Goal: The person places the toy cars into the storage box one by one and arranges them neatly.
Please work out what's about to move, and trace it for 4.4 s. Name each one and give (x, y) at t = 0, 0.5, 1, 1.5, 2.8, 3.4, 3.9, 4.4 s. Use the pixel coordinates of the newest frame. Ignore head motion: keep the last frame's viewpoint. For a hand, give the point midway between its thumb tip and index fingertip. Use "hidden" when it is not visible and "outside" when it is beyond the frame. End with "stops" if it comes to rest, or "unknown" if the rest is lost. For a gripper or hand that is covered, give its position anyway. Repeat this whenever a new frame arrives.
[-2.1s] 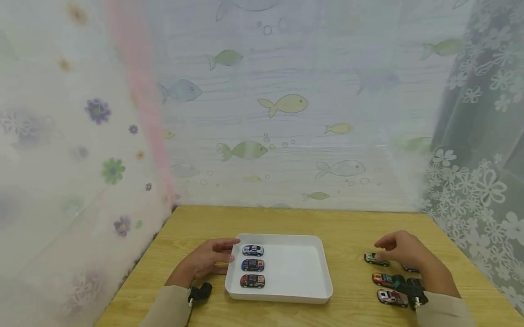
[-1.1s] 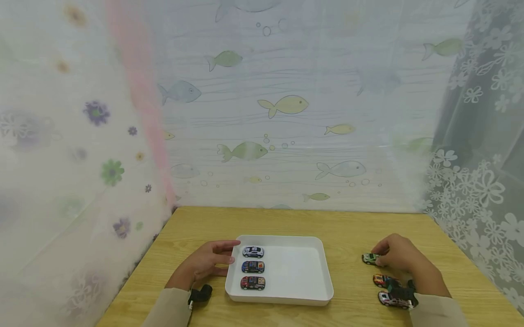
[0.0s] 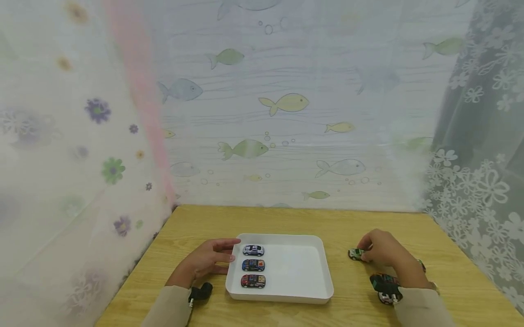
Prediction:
green toy car: (359, 254) (339, 240) (320, 232) (301, 235) (282, 250) stops
right hand: (357, 253) (338, 241) (319, 232) (299, 235) (280, 250) stops

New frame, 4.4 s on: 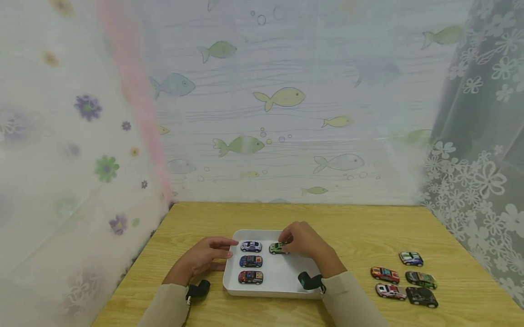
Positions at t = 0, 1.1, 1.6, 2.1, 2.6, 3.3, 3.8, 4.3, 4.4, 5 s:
red and yellow toy car: (385, 274) (385, 274) (385, 274) (385, 274) (385, 274) (382, 275) (381, 275) (372, 265) (368, 262) (351, 254)
right hand: (278, 247) (301, 241) (326, 238) (354, 248) (372, 265) (379, 277) (378, 277) (367, 266) (364, 264) (345, 255)

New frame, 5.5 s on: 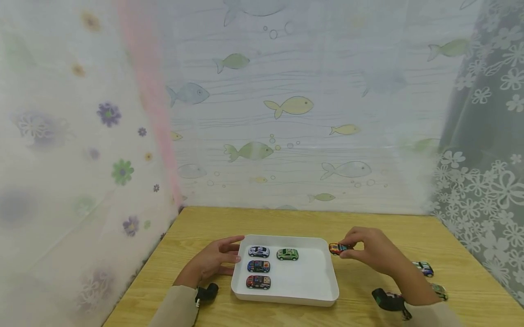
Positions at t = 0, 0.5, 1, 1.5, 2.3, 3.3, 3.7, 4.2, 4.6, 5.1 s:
red and yellow toy car: (341, 249) (325, 237) (309, 236) (297, 250) (290, 263) (289, 270) stops
right hand: (337, 253) (320, 241) (305, 240) (293, 252) (287, 263) (286, 270) (286, 271) (285, 272) (288, 266) (310, 255)

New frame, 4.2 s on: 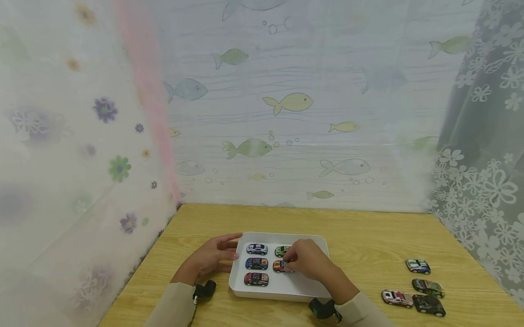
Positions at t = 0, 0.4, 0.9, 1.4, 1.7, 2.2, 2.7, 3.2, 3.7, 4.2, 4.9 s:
white and red toy car: (397, 298) (397, 298) (397, 298) (397, 298) (397, 298) (397, 298) (397, 298) (393, 298) (388, 293) (372, 279) (351, 264)
right hand: (281, 266) (284, 260) (306, 250) (332, 258) (347, 265) (371, 276) (387, 291) (386, 297) (380, 292) (363, 278) (342, 264)

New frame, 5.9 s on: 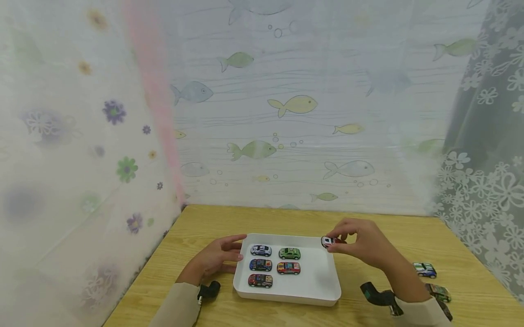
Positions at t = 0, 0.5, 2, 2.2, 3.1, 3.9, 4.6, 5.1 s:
white and red toy car: (332, 243) (317, 244) (293, 265) (292, 268) (288, 276) (288, 281) stops
right hand: (325, 244) (309, 246) (285, 263) (284, 266) (280, 273) (278, 274) (302, 260) (341, 250)

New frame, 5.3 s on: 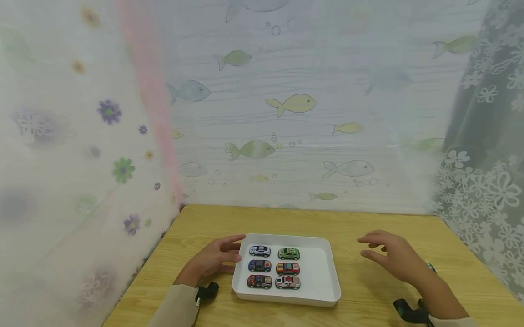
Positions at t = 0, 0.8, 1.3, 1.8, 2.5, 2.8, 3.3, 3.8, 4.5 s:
white, blue and green toy car: (431, 267) (431, 267) (423, 268) (421, 267) (409, 268) (404, 267) (384, 262) (373, 256) (340, 243)
right hand: (356, 247) (404, 257) (411, 267) (409, 269) (397, 269) (391, 267) (377, 262) (368, 257) (336, 245)

